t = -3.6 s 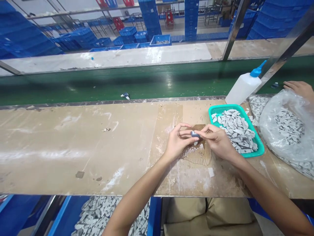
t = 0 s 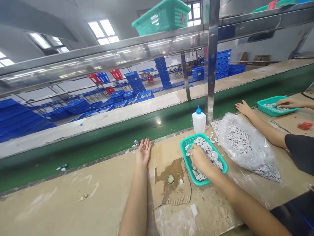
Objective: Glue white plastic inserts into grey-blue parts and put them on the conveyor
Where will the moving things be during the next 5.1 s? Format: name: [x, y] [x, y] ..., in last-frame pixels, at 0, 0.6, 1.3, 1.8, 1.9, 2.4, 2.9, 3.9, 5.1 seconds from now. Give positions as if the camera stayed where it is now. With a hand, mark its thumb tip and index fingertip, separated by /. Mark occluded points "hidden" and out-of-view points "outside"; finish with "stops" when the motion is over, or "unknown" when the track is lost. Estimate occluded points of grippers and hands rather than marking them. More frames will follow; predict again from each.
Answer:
grey-blue plastic part: hidden [188, 122] [179, 125] [149, 160] [148, 163] [137, 166] [139, 167] [157, 174] [158, 170]
white plastic insert: [188, 154] [188, 154] [188, 152] [170, 170] [168, 173] [167, 180] [166, 181] [166, 168] [166, 167]
left hand: [144, 144]/[143, 141] [162, 137]/[164, 135] [180, 129]/[179, 123] [154, 156]/[151, 157] [154, 159]/[151, 160] [144, 158]/[146, 153] [145, 157]/[149, 153] [169, 176]/[167, 170] [171, 172]/[171, 166]
right hand: [193, 155]/[188, 155] [195, 155]/[189, 155] [195, 154]/[188, 154] [174, 169]/[170, 168] [171, 174]/[167, 173] [169, 180]/[169, 181] [168, 182]/[169, 183] [172, 166]/[165, 166] [173, 168]/[165, 170]

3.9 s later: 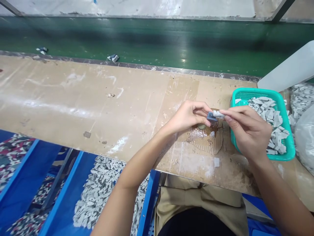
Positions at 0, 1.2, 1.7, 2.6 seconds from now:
grey-blue plastic part: [212, 117] [220, 114] [214, 105] [212, 74]
white plastic insert: [218, 115] [213, 112] [204, 100] hidden
left hand: [212, 126]/[212, 117] [215, 122]/[218, 115] [202, 110]/[203, 97] [192, 79]/[193, 73]
right hand: [227, 117]/[219, 112] [225, 120]/[212, 116] [247, 109]/[246, 99] [242, 121]/[232, 104]

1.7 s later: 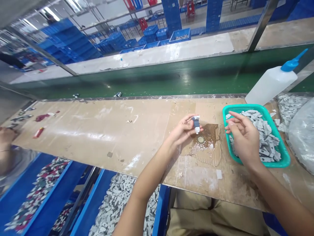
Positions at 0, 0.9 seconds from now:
grey-blue plastic part: [196, 123] [190, 101]
left hand: [196, 126]/[196, 116] [188, 103]/[189, 98]
right hand: [229, 122]/[228, 114] [236, 132]/[225, 118]

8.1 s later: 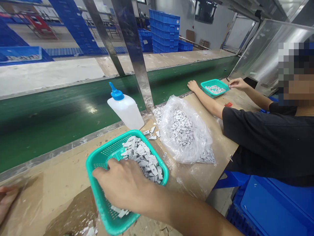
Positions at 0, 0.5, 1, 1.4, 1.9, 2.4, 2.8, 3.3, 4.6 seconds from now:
grey-blue plastic part: hidden [110, 119] [110, 119] [110, 119] [97, 128] [68, 150] [66, 193] [74, 196] [101, 170]
white plastic insert: hidden hidden hidden [109, 169] [110, 166] [107, 168] outside outside outside
right hand: [110, 180]/[103, 177] [114, 180]/[102, 180] [110, 179]/[101, 180] [115, 174]/[108, 166] [115, 170]/[107, 167] [113, 169]/[105, 167] outside outside outside

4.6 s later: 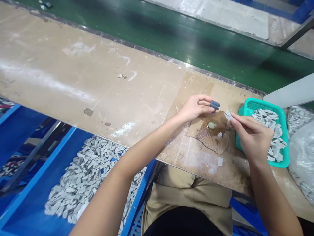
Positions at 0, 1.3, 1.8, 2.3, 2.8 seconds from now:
grey-blue plastic part: [214, 105] [225, 120] [225, 117] [211, 103] [206, 75]
white plastic insert: [228, 115] [225, 117] [225, 114] [209, 96] hidden
left hand: [216, 111]/[216, 104] [227, 126]/[223, 118] [228, 123]/[224, 112] [208, 108]/[206, 95] [201, 75]/[201, 71]
right hand: [233, 120]/[230, 114] [238, 122]/[225, 117] [234, 121]/[226, 115] [263, 118]/[257, 110] [250, 126]/[244, 126]

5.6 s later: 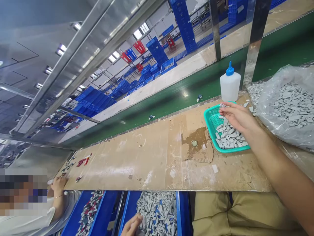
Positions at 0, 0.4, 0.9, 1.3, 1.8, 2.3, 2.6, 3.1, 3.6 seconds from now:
grey-blue plastic part: [199, 98] [199, 98] [188, 101] [184, 101] [168, 131] [158, 139] [162, 140] [162, 143] [162, 148]
white plastic insert: [223, 106] [243, 91] [238, 96] [226, 103] [191, 136] [189, 142] [188, 143] [186, 135] [184, 139]
right hand: [220, 108]/[221, 104] [241, 91]/[243, 92] [236, 96]/[238, 96] [226, 104]/[227, 105] [194, 136]/[192, 135] [191, 144]/[192, 145] [190, 145]/[191, 144] [190, 137]/[185, 134] [189, 139]/[182, 138]

